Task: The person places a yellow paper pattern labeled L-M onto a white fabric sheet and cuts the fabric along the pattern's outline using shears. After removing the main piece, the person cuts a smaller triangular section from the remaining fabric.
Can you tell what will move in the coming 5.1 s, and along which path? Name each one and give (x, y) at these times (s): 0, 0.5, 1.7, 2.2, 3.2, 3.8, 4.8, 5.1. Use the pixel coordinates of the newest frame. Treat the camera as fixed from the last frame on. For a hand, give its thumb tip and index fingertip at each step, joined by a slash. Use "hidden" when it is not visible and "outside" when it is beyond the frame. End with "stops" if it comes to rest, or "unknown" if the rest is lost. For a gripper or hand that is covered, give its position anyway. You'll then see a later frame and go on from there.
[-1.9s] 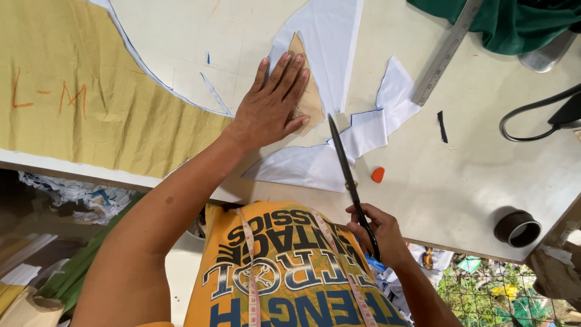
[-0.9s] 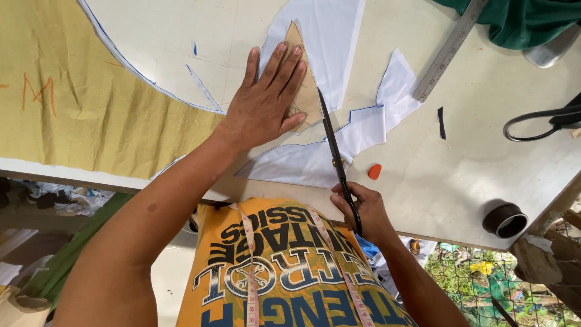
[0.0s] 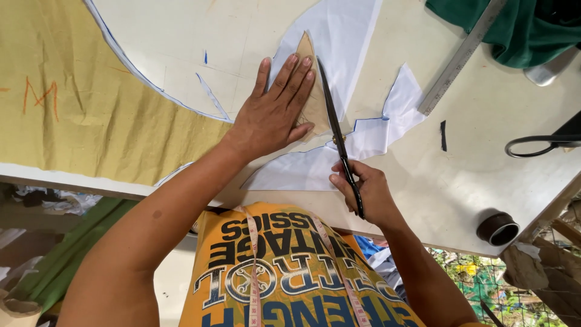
black tailor's shears: (340, 139) (337, 124) (389, 99) (397, 111) stops
small tan paper pattern: (308, 89) (308, 89) (308, 89) (315, 80) (302, 84) (301, 82) (287, 82) (288, 79)
small white fabric piece: (299, 80) (299, 80) (299, 80) (313, 66) (310, 73) (310, 78) (296, 82) (297, 79)
wide white fabric offcut: (345, 45) (345, 45) (403, 51) (420, 58) stops
left hand: (314, 124)/(315, 72) (316, 122)/(315, 70) (313, 125)/(317, 75) (313, 113)/(334, 61) (300, 126)/(309, 107) (302, 132)/(317, 105) (317, 103)/(313, 69) (312, 109)/(311, 66)
right hand: (332, 177)/(334, 174) (330, 163)/(331, 162) (363, 144)/(387, 127) (383, 142)/(395, 116) (322, 118)/(351, 72) (310, 160)/(333, 123) (301, 173)/(313, 133) (310, 168)/(313, 136)

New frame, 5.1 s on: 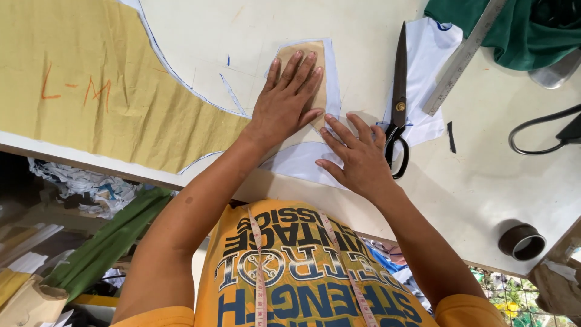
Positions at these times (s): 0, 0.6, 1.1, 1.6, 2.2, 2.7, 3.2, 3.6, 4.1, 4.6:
black tailor's shears: (399, 106) (399, 106) (399, 106) (399, 106) (401, 109) (396, 149) (346, 184) (340, 171) (342, 169) (341, 158)
small tan paper pattern: (300, 79) (300, 79) (300, 79) (301, 81) (299, 67) (298, 68) (298, 68) (296, 75) stops
left hand: (322, 109)/(321, 69) (324, 109)/(318, 66) (322, 116)/(314, 64) (320, 121)/(314, 63) (321, 105)/(305, 45) (321, 104)/(305, 47) (326, 102)/(301, 46) (326, 103)/(302, 48) (327, 104)/(303, 49) (325, 110)/(305, 56)
right hand: (319, 161)/(322, 131) (319, 163)/(323, 132) (319, 162)/(322, 132) (372, 147)/(387, 128) (386, 161)/(409, 132) (390, 210)/(394, 154) (349, 227)/(353, 185) (338, 213)/(348, 174) (340, 209)/(352, 173) (333, 200)/(349, 163)

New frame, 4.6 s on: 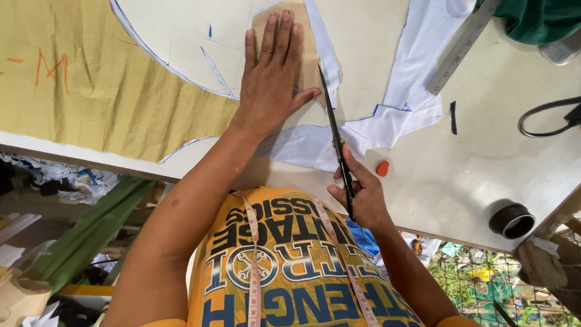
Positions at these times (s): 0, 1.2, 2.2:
black tailor's shears: (338, 144) (335, 124) (329, 107)
left hand: (320, 90)/(297, 26) (317, 86)/(303, 41) (311, 84)/(302, 40)
right hand: (329, 188)/(346, 148) (325, 168)/(343, 127) (323, 152)/(339, 109)

